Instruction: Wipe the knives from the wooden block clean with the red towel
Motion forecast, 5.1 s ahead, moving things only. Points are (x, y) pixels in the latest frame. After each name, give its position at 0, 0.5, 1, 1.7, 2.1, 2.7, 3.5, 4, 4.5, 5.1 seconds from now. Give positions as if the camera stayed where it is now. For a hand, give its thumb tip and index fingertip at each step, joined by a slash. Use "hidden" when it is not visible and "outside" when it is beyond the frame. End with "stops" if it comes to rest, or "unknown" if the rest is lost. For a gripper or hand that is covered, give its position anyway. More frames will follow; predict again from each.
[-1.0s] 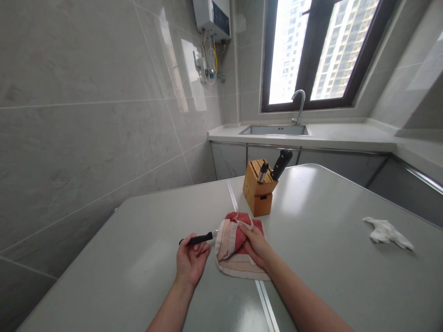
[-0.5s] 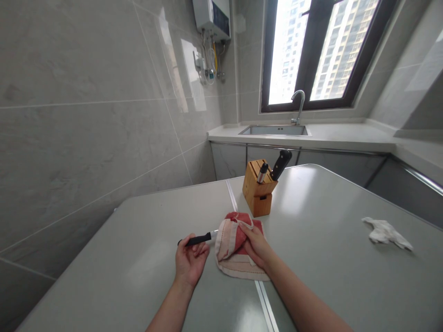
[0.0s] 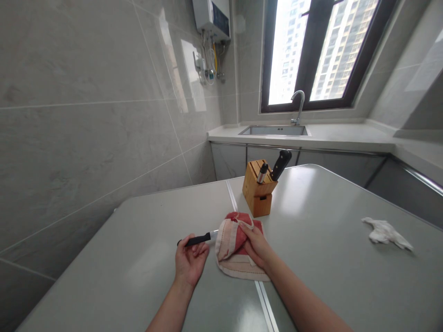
small black-handled knife: (209, 236) (208, 235) (207, 232) (215, 232) (234, 229) (237, 229) (236, 230) (218, 237) (213, 236) (212, 235)
left hand: (191, 236)/(190, 246) (189, 236)/(189, 246) (189, 236)/(189, 243) (198, 235)/(199, 241) (216, 244)/(215, 246) (210, 238)/(219, 239) (211, 245)/(216, 243) (197, 237)/(203, 239) (188, 236)/(194, 245) (186, 235)/(192, 244)
right hand: (242, 224)/(236, 220) (241, 225)/(235, 220) (240, 225)/(235, 219) (240, 227)/(235, 221) (238, 228)/(234, 222) (237, 231)/(233, 226) (239, 226)/(234, 223) (240, 226)/(233, 222) (240, 225)/(234, 221) (242, 222)/(237, 219)

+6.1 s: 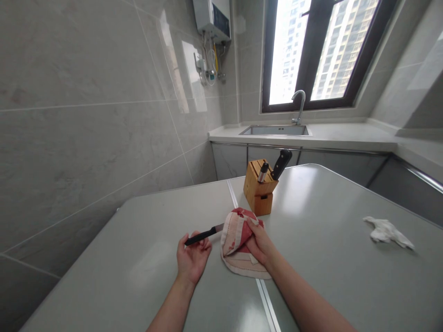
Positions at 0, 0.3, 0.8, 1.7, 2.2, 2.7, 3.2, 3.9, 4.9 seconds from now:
small black-handled knife: (215, 231) (218, 228) (241, 225) (244, 222) (244, 222) (242, 225) stops
red towel with pale stripes: (242, 241) (240, 242) (240, 243) (240, 243) (239, 244) (237, 248) (235, 253) stops
left hand: (190, 234)/(196, 238) (195, 234)/(202, 234) (221, 245)/(225, 237) (221, 242)/(227, 243) (225, 245)/(230, 239) (226, 248)/(233, 242) (228, 253)/(231, 246) (230, 257)/(228, 253) (228, 250)/(234, 250)
right hand: (248, 219)/(242, 215) (244, 222)/(238, 216) (240, 228)/(236, 223) (241, 226)/(237, 220) (236, 235)/(233, 226) (235, 237)/(231, 227) (231, 246)/(227, 235) (230, 245)/(226, 240) (233, 240)/(228, 238)

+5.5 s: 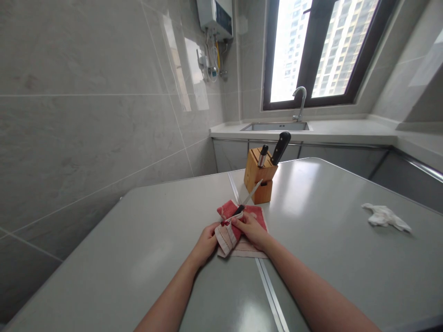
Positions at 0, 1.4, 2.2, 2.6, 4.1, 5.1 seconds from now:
left hand: (227, 231)/(230, 230) (227, 233)/(230, 231) (221, 224)/(224, 231) (223, 229)/(221, 230) (223, 228)/(224, 233) (225, 232)/(220, 231)
right hand: (232, 219)/(228, 217) (238, 210)/(233, 213) (237, 213)/(233, 211) (236, 216)/(231, 215) stops

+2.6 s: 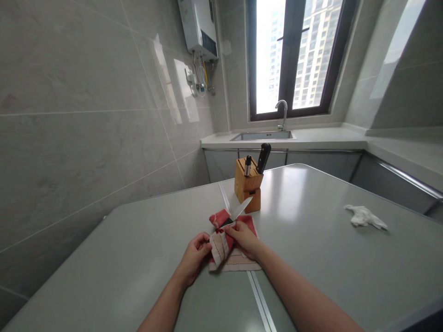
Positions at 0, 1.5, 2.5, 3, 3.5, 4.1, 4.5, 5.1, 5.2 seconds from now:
left hand: (212, 243)/(211, 244) (213, 242)/(214, 248) (215, 246)/(210, 245) (214, 246)/(211, 245) (214, 245)/(212, 245) (217, 248)/(210, 248) (217, 248)/(212, 248) (219, 252)/(212, 251) (219, 252)/(212, 251)

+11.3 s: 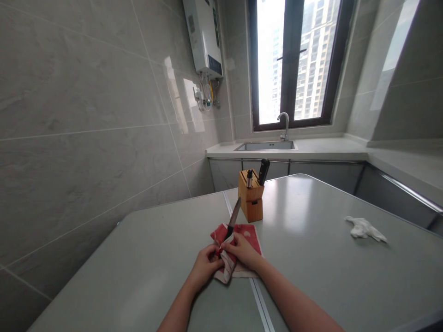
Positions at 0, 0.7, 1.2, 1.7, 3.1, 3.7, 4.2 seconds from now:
right hand: (222, 244)/(223, 241) (222, 244)/(222, 242) (222, 244)/(222, 241) (222, 244)/(222, 241) (222, 245)/(221, 240) (223, 244)/(222, 240) (230, 231)/(226, 228)

